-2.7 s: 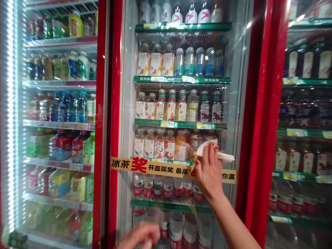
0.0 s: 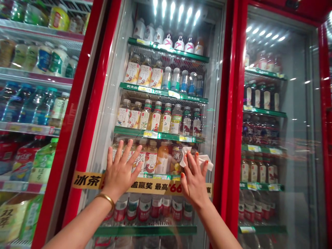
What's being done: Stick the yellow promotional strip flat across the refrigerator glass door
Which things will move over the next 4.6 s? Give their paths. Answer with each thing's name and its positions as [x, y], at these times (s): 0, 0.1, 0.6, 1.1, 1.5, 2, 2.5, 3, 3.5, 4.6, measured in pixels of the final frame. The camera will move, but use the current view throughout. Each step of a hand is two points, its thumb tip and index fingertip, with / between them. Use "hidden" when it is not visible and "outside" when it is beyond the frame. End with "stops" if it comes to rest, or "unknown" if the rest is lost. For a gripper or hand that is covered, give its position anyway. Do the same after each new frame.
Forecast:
white tissue: [195, 159] [199, 153] [206, 148] [195, 149] [197, 145] [173, 152] [137, 171] [124, 147] [176, 161] [189, 184]
left hand: [141, 163]/[141, 147] [141, 163]/[141, 147] [131, 168]/[128, 150] [129, 167]/[128, 150] [127, 166]/[128, 150] [127, 167]/[124, 149] [116, 168]/[111, 150] [114, 174]/[104, 153] [117, 171]/[114, 154] [133, 171]/[132, 154]
right hand: [184, 170]/[187, 154] [182, 165]/[190, 148] [174, 163]/[193, 145] [165, 163]/[180, 143] [167, 157]/[181, 139] [151, 172]/[159, 149] [121, 200]/[119, 170] [112, 168]/[104, 151] [155, 180]/[158, 161] [166, 204]/[173, 184]

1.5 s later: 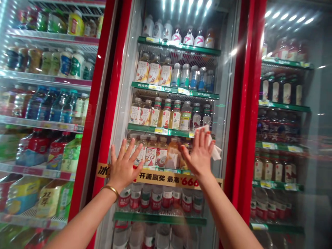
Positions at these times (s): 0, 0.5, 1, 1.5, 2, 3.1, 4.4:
white tissue: [209, 141] [184, 147] [151, 164] [139, 143] [187, 156] [200, 179] [217, 181]
left hand: [141, 160]/[142, 145] [141, 161]/[139, 144] [132, 161]/[127, 145] [131, 166]/[122, 147] [133, 164]/[131, 148] [147, 164]/[146, 149] [149, 165]/[146, 148]
right hand: [178, 152]/[192, 135] [164, 166]/[170, 145] [138, 189]/[135, 163] [129, 161]/[122, 145] [167, 174]/[170, 156] [178, 195]/[184, 177] [191, 184]/[207, 172]

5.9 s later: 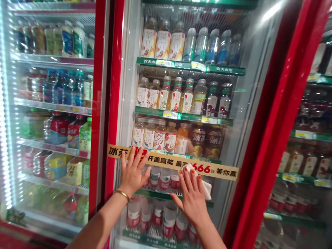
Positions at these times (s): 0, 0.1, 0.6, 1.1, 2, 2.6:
white tissue: [199, 183] [207, 189] [206, 185] [223, 183] [219, 178] [225, 184]
left hand: [150, 166]/[149, 152] [150, 166]/[149, 152] [147, 171]/[145, 156] [146, 176]/[142, 162] stops
right hand: [176, 188]/[185, 170] [183, 191]/[194, 175] [184, 184]/[194, 169] [198, 185]/[212, 172] [195, 179]/[211, 167] [197, 183]/[216, 172]

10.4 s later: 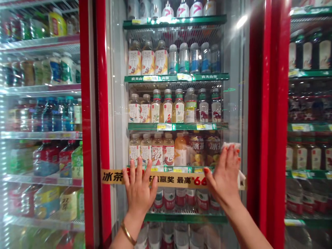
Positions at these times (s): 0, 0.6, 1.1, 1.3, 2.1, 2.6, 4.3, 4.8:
white tissue: [233, 160] [197, 188] [202, 192] [231, 162] [231, 167] [225, 167] [197, 179] [207, 171]
left hand: [156, 176]/[151, 161] [154, 176]/[150, 161] [154, 176]/[150, 162] [154, 176]/[150, 162] [153, 177]/[150, 162] [154, 179]/[149, 164] [157, 228]/[147, 210] [144, 223]/[139, 207]
right hand: [199, 173]/[218, 154] [177, 206]/[187, 176] [180, 211]/[187, 181] [201, 179]/[217, 162] [202, 180]/[218, 162] [195, 182]/[213, 163] [186, 215]/[193, 185] [191, 195]/[204, 170]

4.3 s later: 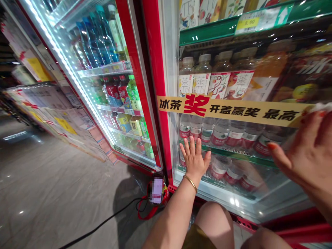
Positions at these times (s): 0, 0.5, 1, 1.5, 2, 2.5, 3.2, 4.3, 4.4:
white tissue: [319, 111] outside [316, 101] [302, 99] [296, 86] [180, 82] [204, 95] [193, 59] [197, 34]
left hand: [207, 152]/[198, 139] [200, 146]/[197, 133] [194, 109]/[187, 89] [195, 111]/[187, 91] [237, 108]/[244, 72] [191, 89]/[175, 62] [239, 113]/[236, 67] [224, 86]/[203, 42] [233, 72]/[202, 25]
right hand: [262, 150]/[296, 120] [286, 132]/outside [256, 126]/[312, 86] [245, 124]/[290, 82] [244, 114]/[281, 74] outside outside outside outside

